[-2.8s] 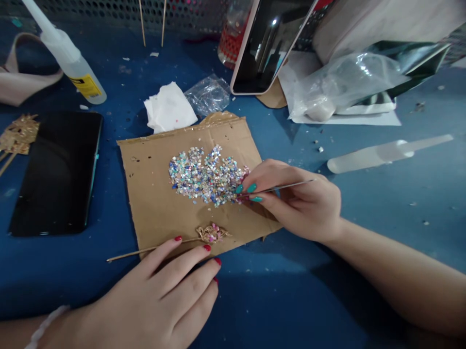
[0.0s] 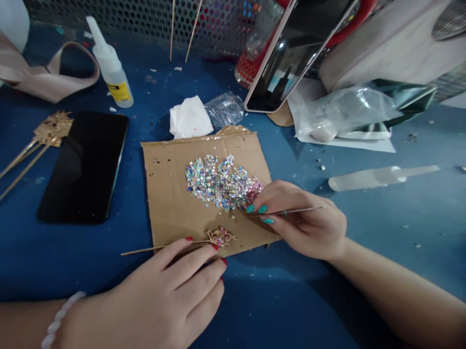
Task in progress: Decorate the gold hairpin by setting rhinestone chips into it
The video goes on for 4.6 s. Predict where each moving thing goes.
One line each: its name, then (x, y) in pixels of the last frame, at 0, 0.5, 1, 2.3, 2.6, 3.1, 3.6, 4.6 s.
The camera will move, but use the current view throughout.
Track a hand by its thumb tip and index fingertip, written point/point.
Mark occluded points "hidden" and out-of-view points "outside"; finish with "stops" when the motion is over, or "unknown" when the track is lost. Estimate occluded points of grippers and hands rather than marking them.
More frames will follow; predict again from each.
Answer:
metal tweezers: (281, 212) (279, 214) (282, 215) (280, 216) (281, 217) (273, 232) (270, 235) (271, 238)
right hand: (264, 216)/(262, 217) (265, 217)/(263, 220) (266, 221)/(265, 222) (264, 216)/(261, 222) (266, 218)/(264, 224) (258, 235)/(254, 241) (256, 239)/(249, 246) (255, 238)/(250, 246)

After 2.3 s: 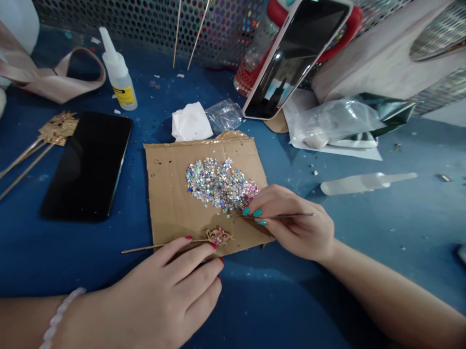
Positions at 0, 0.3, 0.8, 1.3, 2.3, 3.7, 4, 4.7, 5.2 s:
metal tweezers: (275, 216) (277, 217) (269, 230) (266, 234) (267, 236) (268, 232) (271, 228) (270, 202) (266, 203)
gold hairpin with pink rhinestones: (210, 238) (210, 238) (213, 240) (214, 241) (214, 241) (213, 241) (212, 240) (216, 239) (221, 235)
left hand: (204, 300)/(220, 285) (204, 303)/(219, 285) (206, 310)/(221, 286) (207, 309)/(223, 285) (207, 308)/(224, 285) (207, 309)/(220, 288) (205, 303)/(221, 286) (193, 267)/(207, 259) (198, 284)/(228, 265)
right hand: (261, 217)/(258, 221) (262, 218)/(261, 223) (254, 233)/(251, 239) (253, 237)/(246, 244) (252, 237)/(247, 244) (252, 234)/(250, 240) (255, 231)/(251, 234) (262, 206)/(258, 205) (259, 209)/(254, 210)

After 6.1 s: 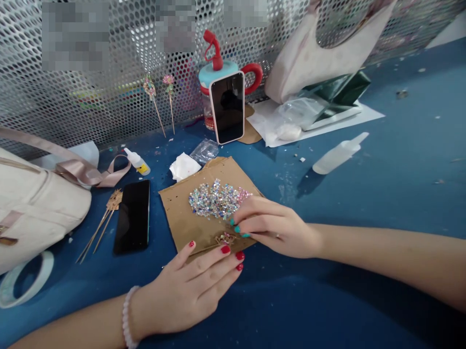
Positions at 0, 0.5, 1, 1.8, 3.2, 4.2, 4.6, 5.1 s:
metal tweezers: (251, 234) (248, 225) (247, 225) (249, 216) (249, 218) (248, 215) (249, 228) (250, 229)
right hand: (246, 229)/(240, 237) (252, 226)/(256, 219) (250, 224)/(253, 219) (247, 217)/(261, 221) (247, 218)/(252, 222) (244, 219)/(251, 219) (247, 236)/(248, 231) (248, 238)/(244, 233)

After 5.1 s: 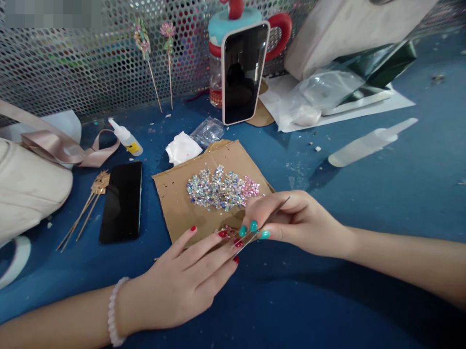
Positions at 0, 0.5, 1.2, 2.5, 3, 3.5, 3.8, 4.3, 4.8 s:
metal tweezers: (261, 228) (261, 204) (259, 195) (260, 201) (259, 203) (259, 208) (257, 204) (256, 203) (254, 202)
gold hairpin with pink rhinestones: (226, 232) (221, 234) (213, 242) (216, 230) stops
left hand: (216, 281)/(235, 265) (199, 246)/(206, 239) (181, 243)/(188, 243) (184, 240)/(196, 238) (185, 240)/(198, 234) (185, 241)/(198, 234) (186, 240)/(200, 234) stops
right hand: (257, 237)/(255, 232) (256, 211)/(259, 209) (252, 202)/(248, 203) (250, 202)/(245, 209) (250, 204)/(247, 212) (250, 208)/(248, 216) (248, 206)/(246, 211) (248, 204)/(244, 211) (244, 204)/(242, 211)

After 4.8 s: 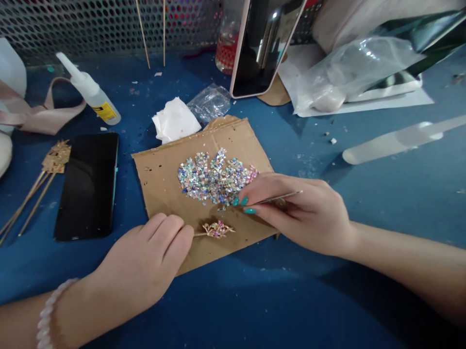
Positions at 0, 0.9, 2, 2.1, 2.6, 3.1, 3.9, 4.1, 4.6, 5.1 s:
metal tweezers: (265, 201) (268, 205) (280, 225) (280, 225) (297, 225) (282, 209) (277, 209) (278, 229) (284, 236) (287, 245)
gold hairpin with pink rhinestones: (210, 231) (212, 230) (212, 230) (212, 230) (214, 231) (214, 233) (222, 250) stops
left hand: (175, 240)/(189, 234) (176, 242)/(190, 234) (181, 244)/(191, 235) (180, 244)/(190, 236) (176, 248)/(188, 238) (178, 248)/(189, 239) (186, 257)/(201, 248) (187, 260)/(203, 252) (185, 263)/(205, 254) (186, 262)/(208, 255)
right hand: (251, 201)/(249, 212) (253, 206)/(248, 218) (259, 224)/(256, 241) (259, 222)/(256, 239) (270, 227)/(268, 236) (260, 210)/(255, 219) (255, 224)/(257, 229) (261, 234)/(258, 246) (257, 249)/(256, 256) (259, 245)/(263, 258)

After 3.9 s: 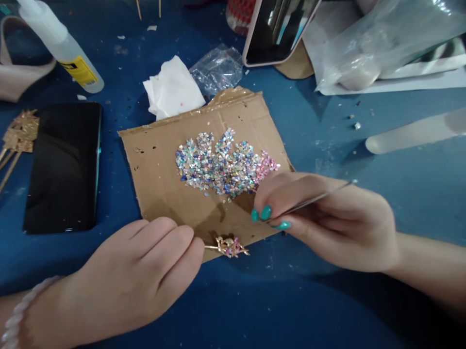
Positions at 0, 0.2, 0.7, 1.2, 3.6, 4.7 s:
metal tweezers: (302, 205) (302, 229) (308, 239) (317, 252) (301, 246) (302, 205)
left hand: (182, 256)/(199, 244) (183, 260)/(201, 248) (181, 261)/(203, 251) (182, 261)/(208, 252) (187, 266)/(209, 251) (186, 258)/(209, 246)
right hand: (270, 222)/(273, 229) (278, 235)/(274, 249) (271, 252)/(269, 259) (278, 249)/(280, 265) (274, 230)/(272, 247) (266, 209)/(262, 222)

